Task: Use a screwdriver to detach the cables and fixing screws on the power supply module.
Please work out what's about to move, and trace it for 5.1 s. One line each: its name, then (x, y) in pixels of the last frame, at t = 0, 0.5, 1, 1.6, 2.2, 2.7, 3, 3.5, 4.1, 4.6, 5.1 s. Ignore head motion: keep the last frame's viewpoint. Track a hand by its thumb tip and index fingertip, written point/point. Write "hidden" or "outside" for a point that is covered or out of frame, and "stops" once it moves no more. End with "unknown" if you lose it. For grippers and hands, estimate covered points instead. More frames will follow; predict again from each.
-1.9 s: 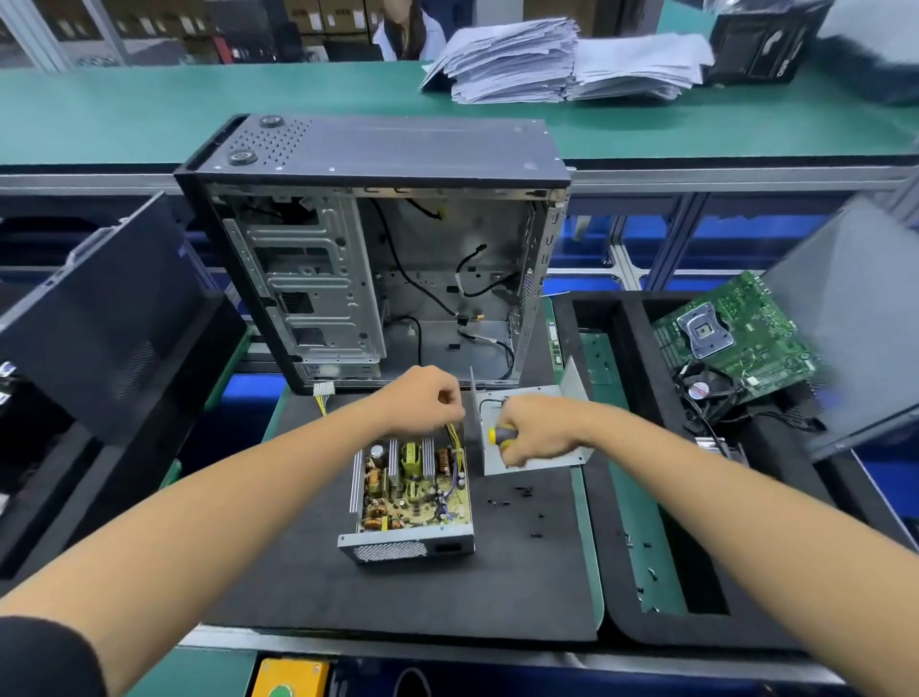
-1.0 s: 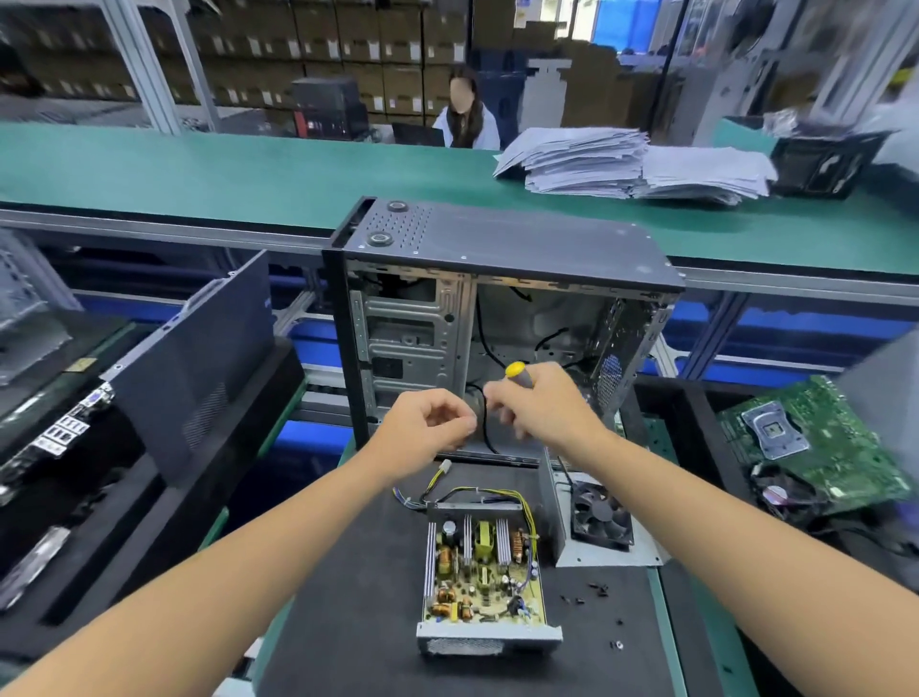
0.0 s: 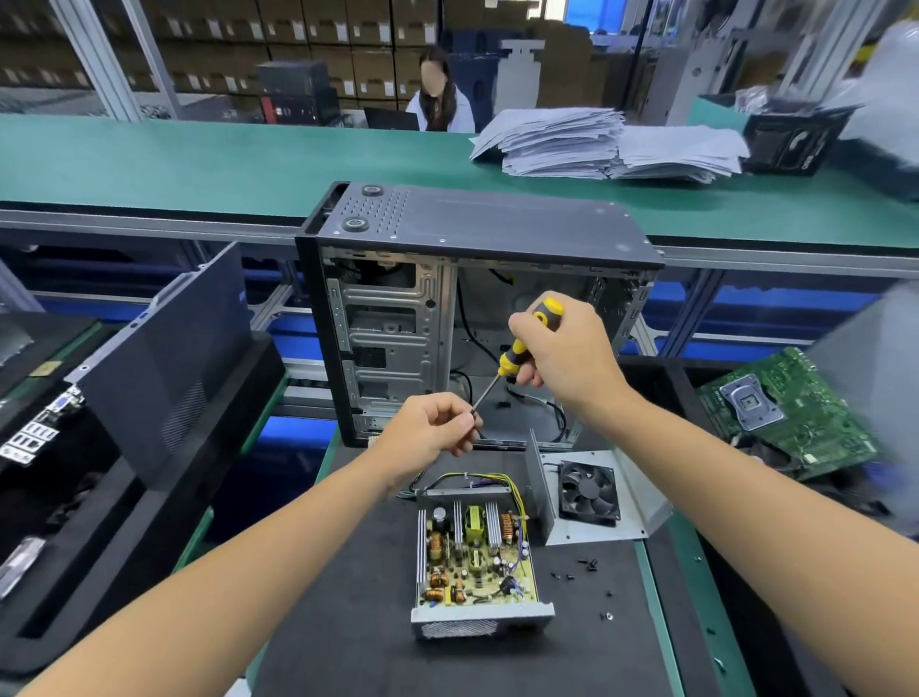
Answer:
yellow and black screwdriver: (514, 359) (532, 366) (546, 372) (556, 363) (557, 372) (559, 378) (557, 392) (544, 463) (549, 512) (541, 527) (550, 535)
small screw: (472, 412) (489, 428) (498, 435) (503, 424) (509, 432) (510, 439) (516, 456) hidden hidden hidden hidden
left hand: (468, 417)/(477, 426) (480, 425)/(491, 436) (492, 436)/(502, 445) (498, 430)/(510, 439) (503, 433)/(512, 441) (507, 442)/(514, 449) (514, 457)/(521, 465) (529, 524)/(529, 518) (491, 488)/(495, 486) (474, 497)/(485, 488) (470, 490)/(483, 489)
right hand: (516, 320)/(526, 338) (530, 335)/(543, 350) (544, 339)/(557, 353) (561, 327)/(570, 344) (561, 338)/(571, 353) (561, 344)/(572, 358) (555, 361)/(571, 372) (534, 440)/(540, 445) (537, 523)/(540, 521) (529, 538)/(530, 535) (538, 542)/(538, 541)

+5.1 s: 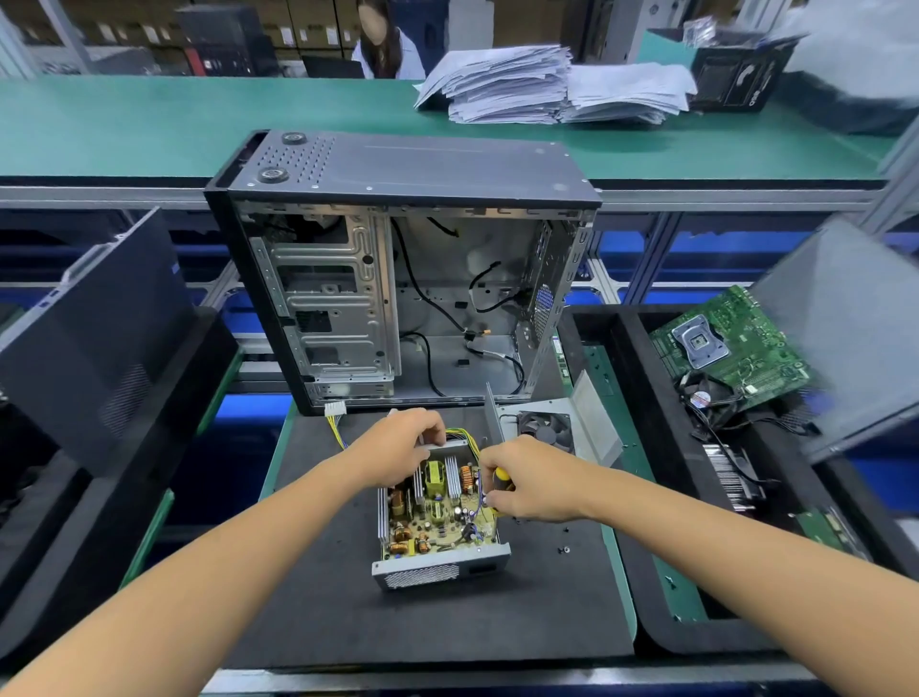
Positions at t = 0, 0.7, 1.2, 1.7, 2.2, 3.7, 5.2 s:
yellow and black screwdriver: (501, 480) (500, 502) hidden hidden hidden hidden (590, 503)
right hand: (490, 488)/(490, 487) (510, 479)/(510, 482) (495, 484)/(491, 485) (486, 473)/(496, 481) (475, 484)/(489, 472) (494, 479)/(498, 483) (569, 521)/(560, 502)

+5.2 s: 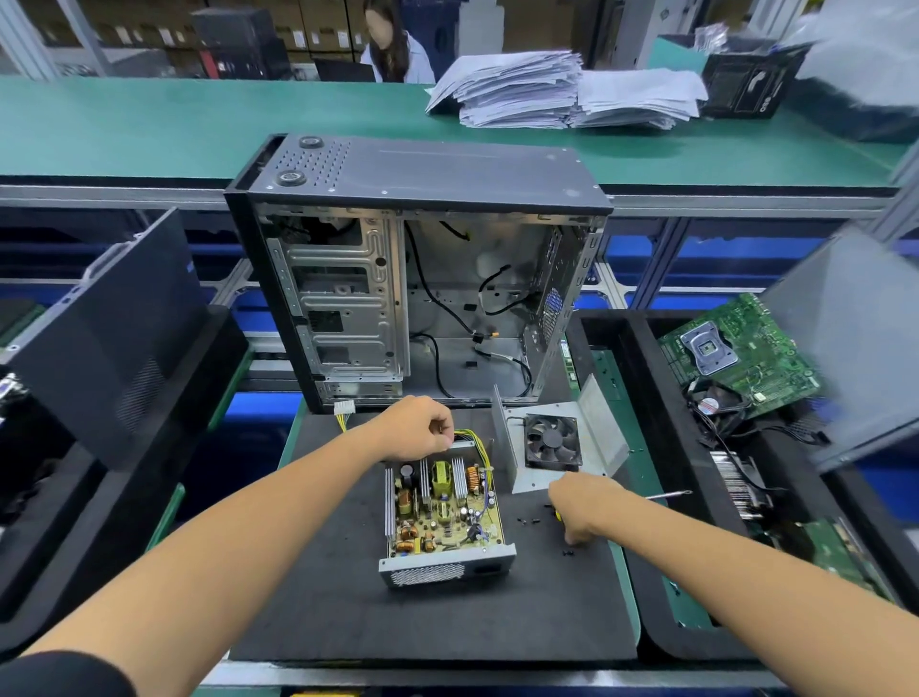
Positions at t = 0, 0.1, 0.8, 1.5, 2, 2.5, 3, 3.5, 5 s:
yellow and black screwdriver: (596, 506) (595, 510) (494, 394) (514, 362) (509, 354) (510, 362) (526, 378) (527, 386) (533, 400)
small screw: hidden hidden hidden hidden (472, 395) (478, 404) (488, 421) (484, 431) hidden
left hand: (448, 435)/(447, 442) (448, 436)/(446, 443) (486, 401)/(480, 418) (467, 404)/(468, 404) (468, 408)/(476, 404) (467, 409)/(476, 406) (481, 428)/(488, 423) (477, 435)/(485, 431) (495, 465)/(489, 439)
right hand: (575, 523)/(566, 504) (578, 518)/(570, 509) (483, 409)/(483, 407) (487, 352)/(510, 372) (509, 316)/(523, 339) (510, 324)/(522, 347) (526, 335)/(540, 361) (528, 348)/(541, 371) (519, 374)/(535, 392)

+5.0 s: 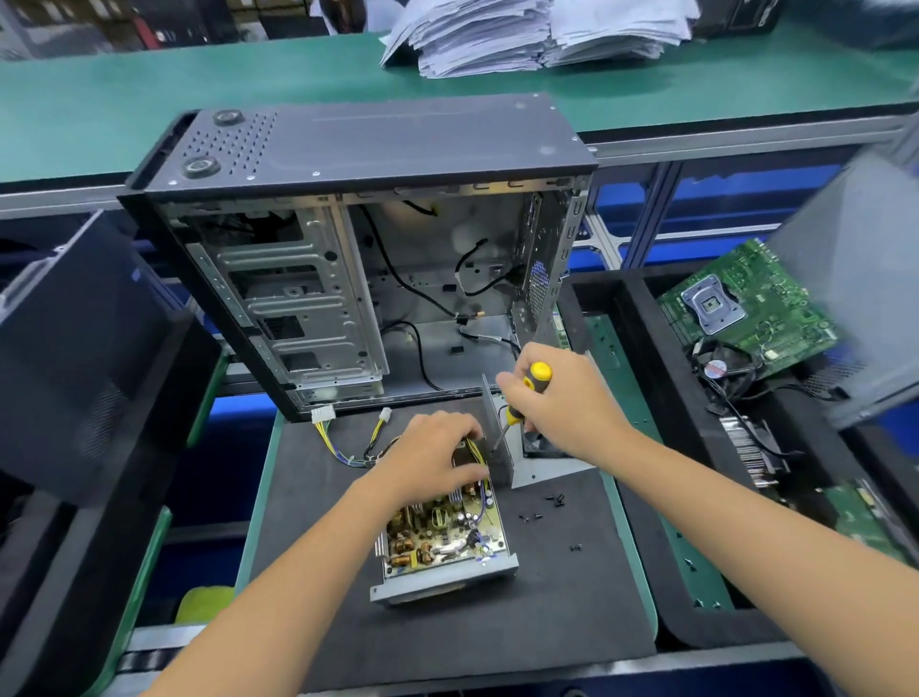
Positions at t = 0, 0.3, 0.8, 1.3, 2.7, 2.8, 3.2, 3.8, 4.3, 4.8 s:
yellow and black screwdriver: (523, 400) (519, 410) (518, 414) (535, 424) (502, 426) (499, 425) (479, 442) hidden hidden (500, 427)
left hand: (490, 466)/(481, 437) (495, 464)/(475, 440) (469, 469)/(475, 441) (474, 489)/(478, 455) (462, 456)/(471, 455) (459, 457)/(475, 456) (455, 459)/(481, 459) (453, 464)/(473, 468) (447, 462)/(476, 456) (458, 458)/(483, 459)
right hand: (504, 371)/(524, 390) (492, 396)/(514, 412) (491, 405)/(511, 417) (514, 411)/(535, 424) (474, 427)/(495, 432) (469, 432)/(486, 423) (483, 449)/(476, 444) (496, 450)/(474, 439) (476, 441)/(491, 439) (498, 425)/(509, 425)

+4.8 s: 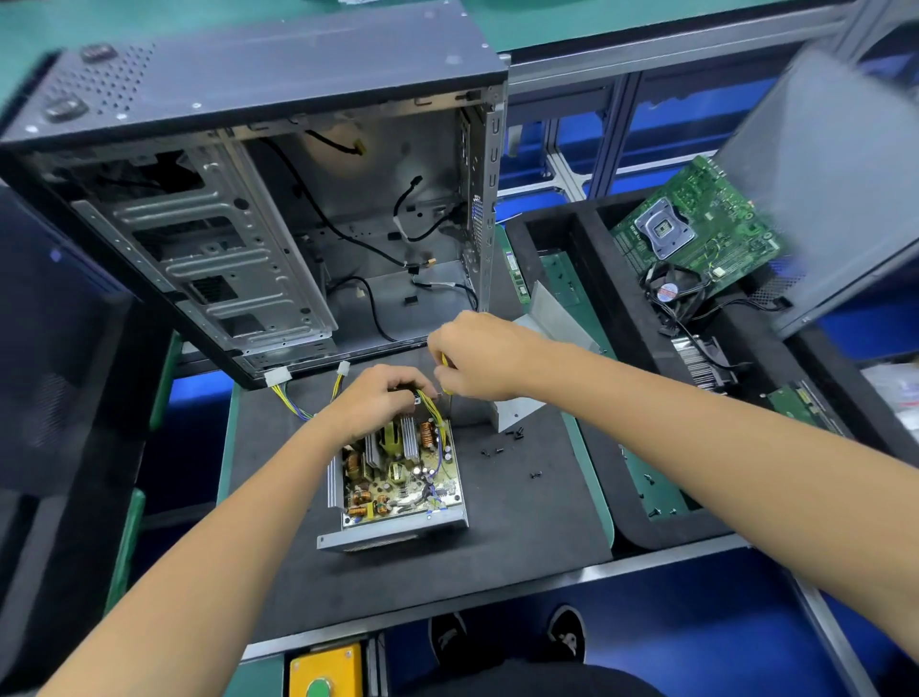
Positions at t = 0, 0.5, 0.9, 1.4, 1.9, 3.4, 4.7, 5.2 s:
yellow and black screwdriver: (445, 365) (479, 350) (468, 371) (462, 335) (458, 335) (442, 372) hidden hidden
left hand: (410, 402)/(436, 399) (446, 402)/(444, 390) (433, 411)/(438, 388) (439, 401)/(433, 392) (441, 391)/(434, 394) (434, 412)/(430, 403) stops
right hand: (442, 363)/(455, 362) (470, 320)/(484, 334) (464, 352)/(472, 360) (464, 301)/(478, 318) (457, 307)/(467, 321) (433, 368)/(447, 367) (422, 391)/(414, 375) (422, 377)/(420, 374)

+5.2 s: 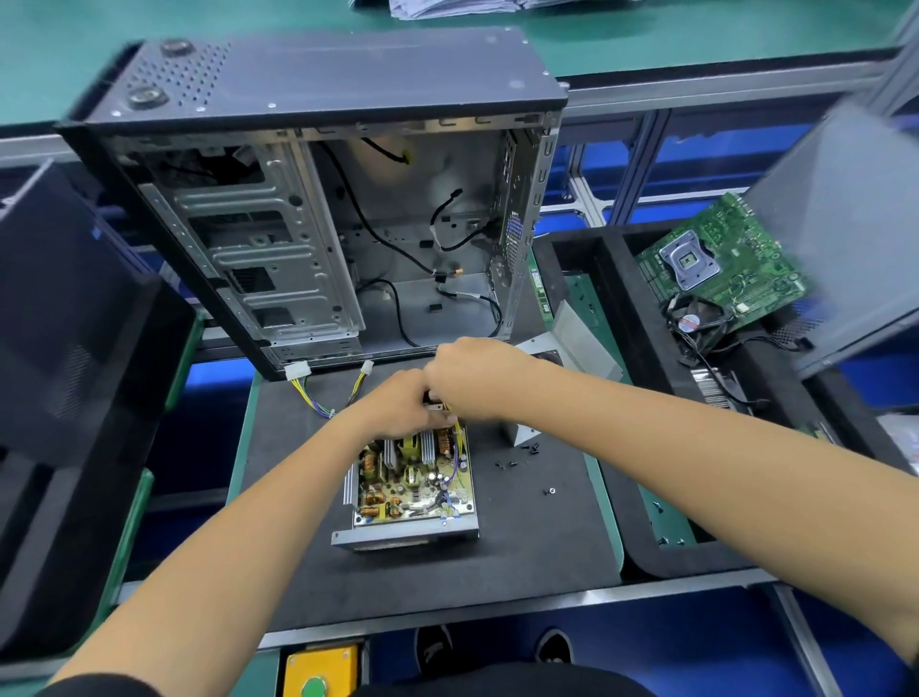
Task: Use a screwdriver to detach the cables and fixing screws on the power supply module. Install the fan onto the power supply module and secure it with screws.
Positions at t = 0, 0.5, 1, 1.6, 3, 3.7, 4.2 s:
right hand: (449, 384)/(446, 382) (446, 389)/(443, 382) (444, 398)/(439, 373) (450, 388)/(448, 382) (454, 381)/(458, 379) (448, 402)/(437, 385) (449, 399)/(462, 388)

